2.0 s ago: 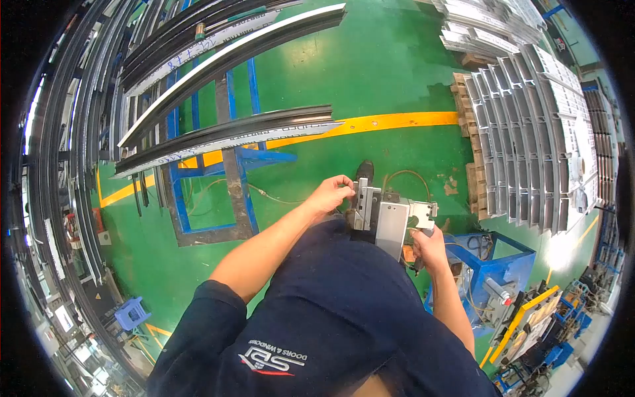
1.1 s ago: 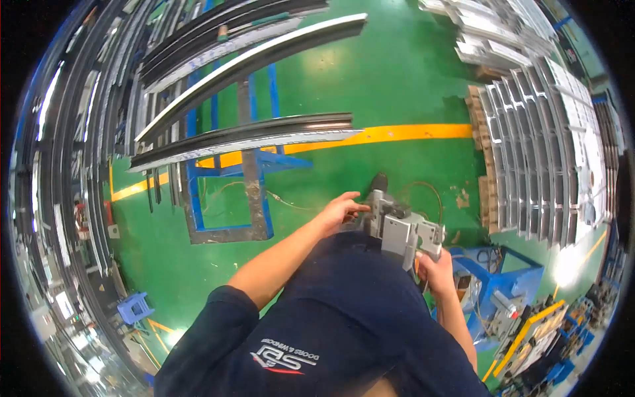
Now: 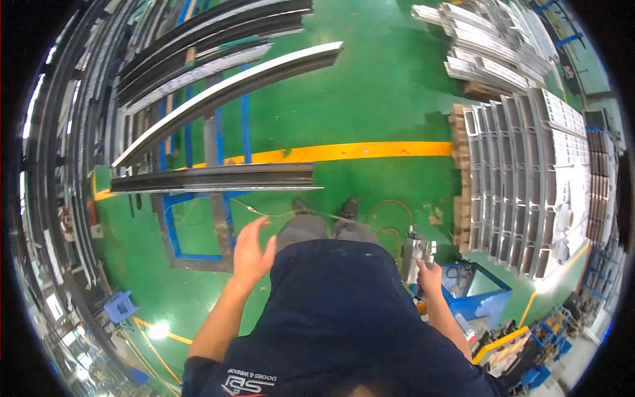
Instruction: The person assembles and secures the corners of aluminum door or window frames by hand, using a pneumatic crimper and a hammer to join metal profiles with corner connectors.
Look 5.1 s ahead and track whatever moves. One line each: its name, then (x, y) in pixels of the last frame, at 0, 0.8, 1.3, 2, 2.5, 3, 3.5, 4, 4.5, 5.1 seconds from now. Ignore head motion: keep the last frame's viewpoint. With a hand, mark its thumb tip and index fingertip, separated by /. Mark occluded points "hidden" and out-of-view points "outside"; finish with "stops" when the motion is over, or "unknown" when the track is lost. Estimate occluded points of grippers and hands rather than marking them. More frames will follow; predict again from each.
silver pneumatic crimper: (417, 258) (422, 239) (412, 222) (406, 189) (379, 189) (367, 199) (360, 201) (357, 199) (344, 195) (309, 180)
short black aluminum profile with printed film: (213, 180) (213, 180) (213, 180) (204, 185) (206, 186) (205, 186) (206, 186) (204, 186) (206, 185) (197, 187)
left hand: (276, 242)/(266, 221) (400, 193)/(394, 196) (338, 199)/(338, 152) (238, 199)/(231, 165) (239, 200)/(232, 165) (238, 199)/(231, 165) (240, 200)/(232, 165) (241, 200)/(233, 165) (240, 198)/(232, 164) (220, 198)/(212, 165)
right hand: (418, 260)/(420, 263) (433, 272)/(433, 277) (422, 254)/(427, 264) (433, 204)/(435, 211) (401, 213)/(408, 204) (389, 225)/(396, 213) (381, 226)/(388, 214) (380, 224)/(383, 211) (366, 219)/(372, 206) (324, 205)/(334, 192)

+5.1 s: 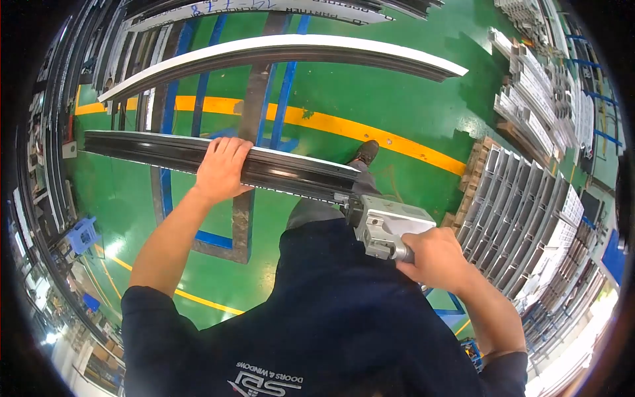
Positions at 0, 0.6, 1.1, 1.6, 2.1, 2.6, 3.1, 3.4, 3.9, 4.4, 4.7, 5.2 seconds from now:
silver pneumatic crimper: (389, 224) (389, 220) (387, 220) (387, 222) (389, 222) (394, 214) (395, 214) (396, 215) (400, 216) (400, 214) (402, 216) (452, 218)
short black aluminum profile with printed film: (218, 160) (216, 158) (214, 157) (213, 156) (215, 156) (217, 153) (217, 153) (216, 153) (203, 139) (213, 149) stops
left hand: (249, 184)/(251, 143) (249, 184)/(252, 142) (249, 183)/(250, 142) (248, 183)/(249, 143) (250, 181)/(250, 139) (247, 184)/(252, 141) (248, 182)/(257, 140) (249, 180)/(258, 139) (253, 177)/(262, 135) stops
right hand: (400, 261)/(413, 250) (395, 258)/(416, 247) (390, 250)/(415, 251) (393, 264)/(412, 251) (400, 260)/(411, 248) (411, 251)/(416, 235) (413, 249)/(418, 234) (414, 252)/(421, 238) (421, 243)/(413, 224) (421, 249)/(426, 235) (425, 247)/(427, 231) (455, 245)/(458, 239)

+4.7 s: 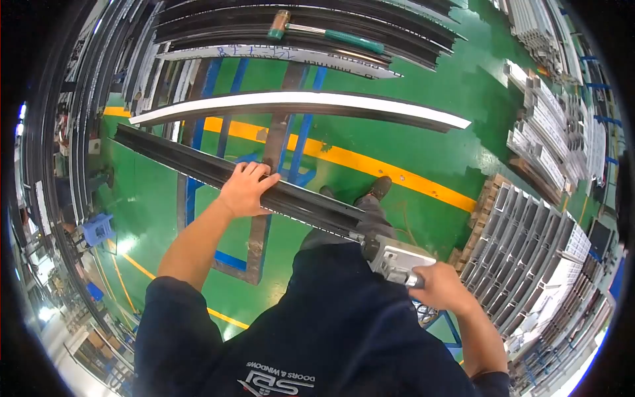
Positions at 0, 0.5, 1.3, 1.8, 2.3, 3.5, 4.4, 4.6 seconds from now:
silver pneumatic crimper: (395, 260) (447, 261) (402, 293) (381, 306) hidden hidden hidden hidden
short black aluminum profile with printed film: (237, 180) (238, 181) (251, 162) (306, 157) (271, 188) (269, 142) stops
long black aluminum profile with white face: (299, 103) (299, 103) (299, 103) (299, 103) (299, 103) (299, 103) (317, 94) (318, 94)
left hand: (269, 211)/(279, 177) (269, 211)/(277, 177) (203, 160)/(213, 157) (218, 141)/(233, 138) (205, 181)/(225, 174) (230, 149)/(246, 160) (245, 104)/(251, 66) (238, 100)/(241, 60)
right hand: (411, 289)/(416, 275) (447, 286)/(452, 280) (404, 285)/(406, 290) (372, 306)/(372, 311) (388, 311)/(394, 310) (408, 266)/(414, 266) (382, 295)/(383, 297) (376, 297)/(380, 296)

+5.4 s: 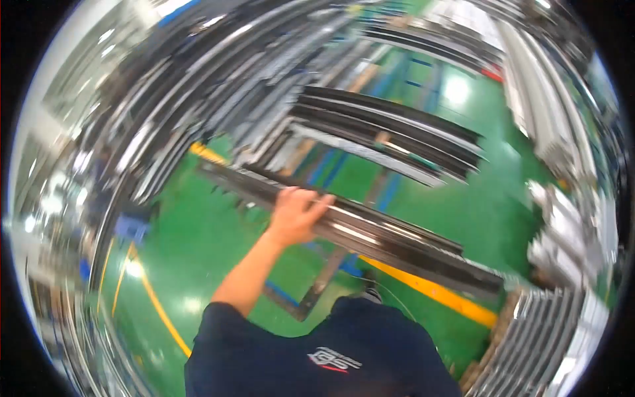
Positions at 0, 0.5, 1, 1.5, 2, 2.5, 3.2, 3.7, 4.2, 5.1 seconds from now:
silver pneumatic crimper: hidden hidden hidden hidden hidden hidden outside (407, 393) (392, 382) hidden
long black aluminum profile with white face: (342, 226) (333, 243) (367, 205) (367, 187) (350, 179) (418, 212) stops
left hand: (317, 220)/(330, 199) (332, 246)/(353, 227) (338, 207)/(357, 183) (347, 196)/(360, 172) (348, 185)/(363, 170) unknown
right hand: (424, 346)/(428, 349) (440, 321)/(446, 320) (422, 369)/(428, 371) (428, 362)/(429, 366) (453, 297)/(456, 304) unknown

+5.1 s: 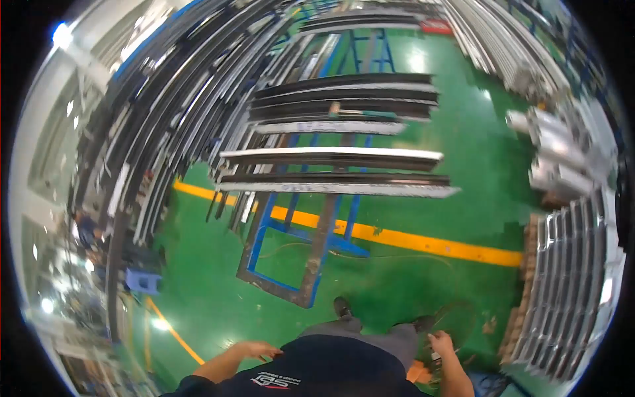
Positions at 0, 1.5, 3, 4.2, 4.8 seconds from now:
short black aluminum profile with printed film: (335, 184) (298, 190) (307, 166) (317, 163) (317, 163)
long black aluminum profile with white face: (330, 157) (299, 168) (315, 152) (322, 151) (322, 151)
left hand: (280, 349)/(281, 352) (289, 188)/(304, 194) (309, 150)/(315, 163) outside outside
right hand: (427, 337)/(434, 336) (326, 168)/(329, 170) (360, 177)/(345, 154) (254, 352)/(242, 360) (188, 387)/(210, 366)

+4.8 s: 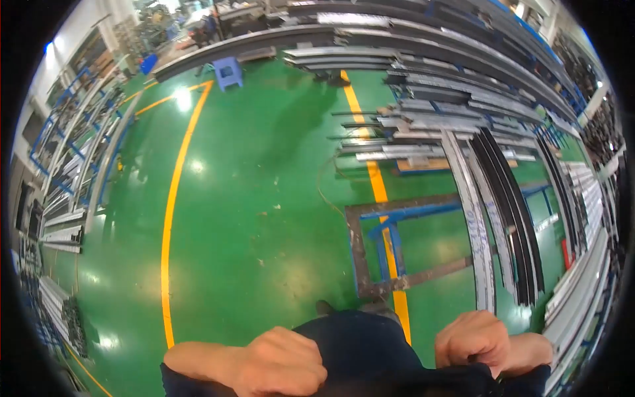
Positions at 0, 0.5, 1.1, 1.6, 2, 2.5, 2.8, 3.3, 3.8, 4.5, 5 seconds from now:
green-handled hammer: (512, 254) (512, 254) (512, 254) (512, 254) (512, 254) (512, 254) (515, 252) (520, 247) (521, 240) stops
left hand: outside/(305, 395) (366, 379)/(371, 386) outside (360, 396)/(374, 396) outside/(378, 356) unknown
right hand: (452, 391)/(460, 370) (491, 367)/(441, 380) outside/(455, 378) outside (474, 305)/(482, 286) (499, 269)/(507, 263) unknown

